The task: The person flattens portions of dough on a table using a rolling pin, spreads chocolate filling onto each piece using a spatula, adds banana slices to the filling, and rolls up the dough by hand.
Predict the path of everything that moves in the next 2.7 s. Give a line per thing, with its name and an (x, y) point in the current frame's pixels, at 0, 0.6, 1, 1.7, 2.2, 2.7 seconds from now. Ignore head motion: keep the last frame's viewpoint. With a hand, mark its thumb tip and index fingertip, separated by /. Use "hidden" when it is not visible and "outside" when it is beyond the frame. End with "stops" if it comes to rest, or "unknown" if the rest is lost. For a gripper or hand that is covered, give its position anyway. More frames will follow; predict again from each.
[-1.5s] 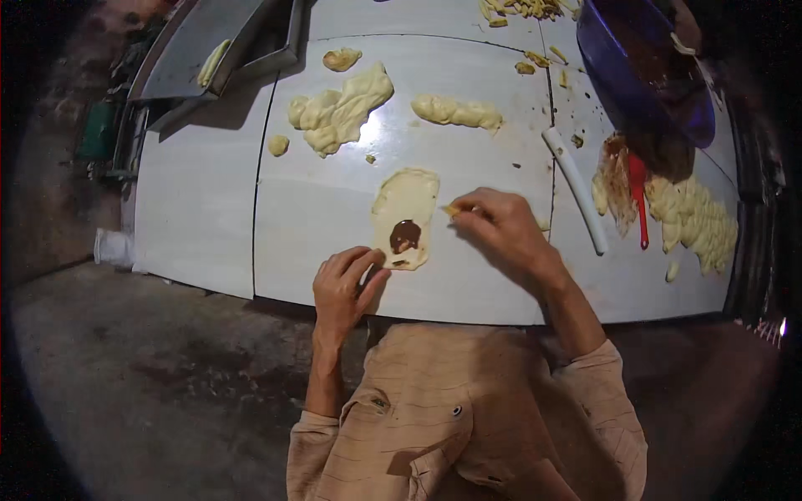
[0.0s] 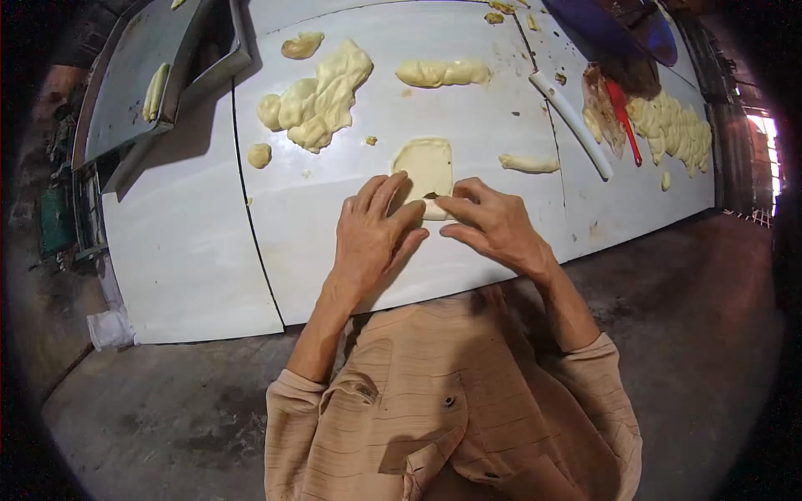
flattened dough piece with chocolate filling: (424, 179) (423, 177) (423, 172) (421, 168) (426, 166) (423, 158)
left hand: (415, 225)/(414, 208) (416, 223)/(411, 205) (404, 201)/(402, 187) (392, 193)/(393, 175) (424, 196)/(412, 144) (396, 178)/(396, 160)
right hand: (450, 218)/(446, 198) (446, 214)/(447, 195) (451, 186)/(452, 173) (449, 188)/(448, 170) (437, 191)/(435, 144) (455, 175)/(449, 161)

